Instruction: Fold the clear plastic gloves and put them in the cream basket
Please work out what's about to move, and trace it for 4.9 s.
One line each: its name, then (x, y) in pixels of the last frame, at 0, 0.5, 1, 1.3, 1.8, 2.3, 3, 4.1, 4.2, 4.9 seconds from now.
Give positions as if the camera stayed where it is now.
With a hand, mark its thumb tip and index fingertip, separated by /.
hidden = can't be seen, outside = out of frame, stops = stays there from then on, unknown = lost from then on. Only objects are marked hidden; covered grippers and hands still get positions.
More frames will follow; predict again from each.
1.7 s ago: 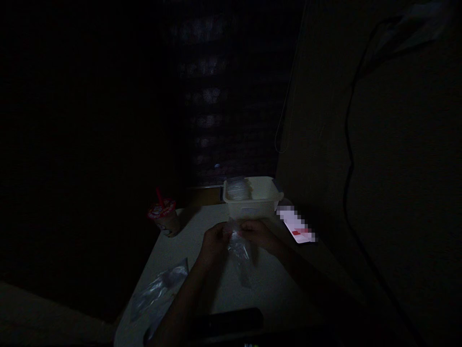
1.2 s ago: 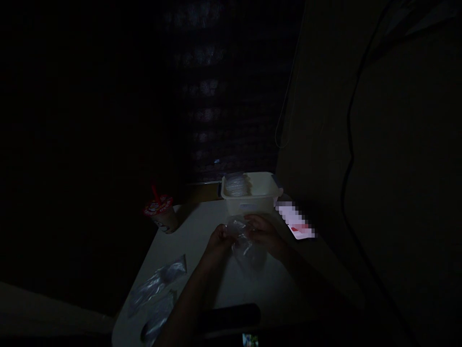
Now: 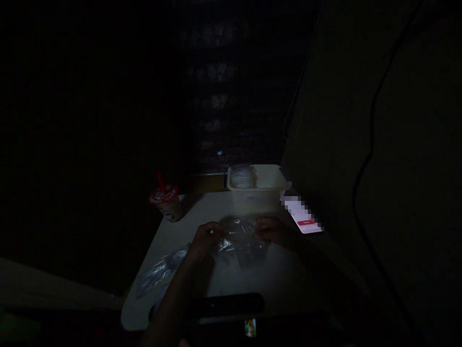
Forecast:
clear plastic glove: (240, 241) (231, 240) (240, 245) (239, 253) (235, 254) (233, 252) (234, 252) (232, 263) (231, 264) (238, 262)
left hand: (228, 233)/(223, 233) (219, 226)/(213, 232) (252, 265)/(257, 268) (264, 282)/(269, 273) (256, 306)/(250, 276) (248, 311)/(248, 281) (249, 311)/(249, 280) (223, 290)/(215, 275) (221, 282)/(213, 266) (216, 287)/(211, 296)
right hand: (256, 234)/(253, 228) (258, 240)/(263, 245) (263, 225)/(260, 227) (264, 247)/(264, 242) (251, 281)/(240, 265) (250, 266)/(239, 255) (249, 235)/(244, 227) (234, 242)/(230, 233) (233, 241)/(229, 233) (238, 235)/(237, 230)

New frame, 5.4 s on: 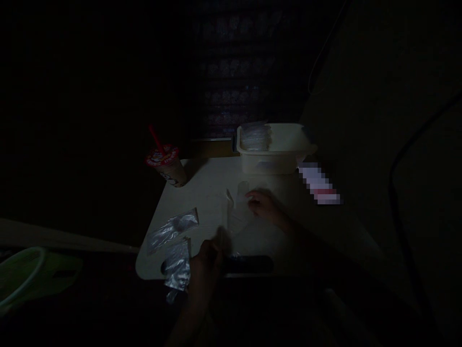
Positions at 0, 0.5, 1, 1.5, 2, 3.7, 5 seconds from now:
clear plastic glove: (241, 226) (237, 228) (242, 231) (249, 229) (246, 231) (257, 219) (257, 217)
left hand: (222, 248)/(219, 252) (220, 253)/(220, 245) (220, 258)/(217, 240) (222, 263)/(228, 244) (219, 264)/(223, 245) (239, 272)/(249, 255) (258, 226)/(258, 205)
right hand: (249, 203)/(243, 198) (228, 206)/(218, 197) (235, 204)/(228, 202) (259, 205)/(252, 208) (254, 209)/(252, 203) unknown

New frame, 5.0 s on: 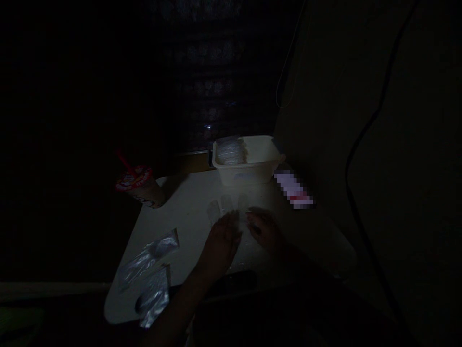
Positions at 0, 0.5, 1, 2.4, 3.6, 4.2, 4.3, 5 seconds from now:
clear plastic glove: (239, 231) (241, 227) (235, 232) (243, 247) (242, 236) (243, 233) stops
left hand: (240, 241)/(239, 219) (246, 247)/(244, 226) (221, 231)/(223, 214) (220, 278)/(229, 256) (225, 252)/(225, 257) (225, 243)/(222, 249) (225, 242)/(223, 248) (226, 247)/(216, 227)
right hand: (251, 225)/(244, 215) (254, 235)/(248, 218) (252, 238)/(247, 221) (274, 274)/(268, 273) (268, 246)/(261, 245) (264, 244)/(262, 246) (263, 244)/(262, 246) (264, 238)/(262, 240)

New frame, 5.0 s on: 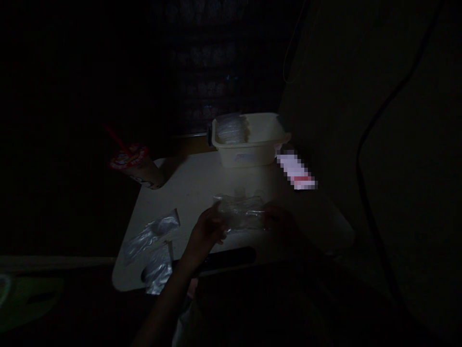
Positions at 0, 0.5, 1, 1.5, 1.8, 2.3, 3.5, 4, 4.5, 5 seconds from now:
clear plastic glove: (242, 212) (242, 213) (242, 214) (239, 216) (239, 217) (239, 217) (240, 212) (236, 203) (232, 230) (232, 227)
left hand: (226, 226)/(216, 207) (225, 225)/(218, 215) (226, 224)/(220, 213) (212, 221)/(209, 212) (229, 226)/(233, 206) (236, 226)/(234, 206) (251, 236)/(256, 228) (216, 209)/(215, 209) (227, 219)/(229, 220) (220, 217)/(223, 217)
right hand: (263, 218)/(262, 219) (263, 216)/(262, 220) (264, 217)/(263, 221) (263, 217)/(260, 218) (262, 218)/(257, 214) (255, 220)/(245, 208) (269, 201)/(261, 192) (262, 198)/(248, 203) (258, 211)/(251, 218) (249, 215)/(252, 223)

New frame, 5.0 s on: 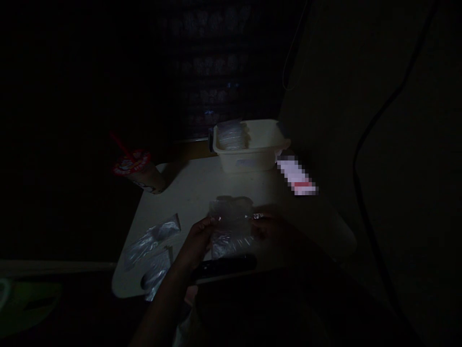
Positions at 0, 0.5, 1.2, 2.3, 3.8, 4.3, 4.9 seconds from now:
clear plastic glove: (232, 232) (236, 229) (239, 224) (236, 226) (234, 229) (243, 226) (241, 231)
left hand: (220, 223)/(224, 222) (215, 226)/(218, 228) (226, 232)/(228, 214) (231, 238)/(229, 216) (213, 240)/(219, 221) (226, 242)/(234, 233) (223, 247)/(233, 235)
right hand: (249, 221)/(253, 229) (254, 217)/(255, 221) (261, 214)/(253, 206) (238, 238)/(236, 216) (241, 238)/(240, 241) (257, 246)/(251, 224) (254, 240)/(244, 231)

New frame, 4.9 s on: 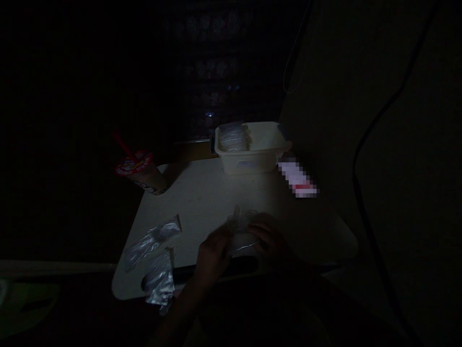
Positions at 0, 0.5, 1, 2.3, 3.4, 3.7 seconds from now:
clear plastic glove: (243, 232) (243, 232) (243, 232) (238, 232) (236, 220) (238, 182)
left hand: (225, 249)/(234, 236) (230, 246)/(236, 236) (227, 242)/(235, 234) (233, 230)/(236, 214) (232, 224)/(232, 215) (232, 182)/(231, 184)
right hand: (256, 241)/(246, 233) (254, 243)/(246, 231) (256, 239)/(245, 231) (239, 243)/(236, 222) (246, 217)/(242, 219) (248, 178)/(246, 168)

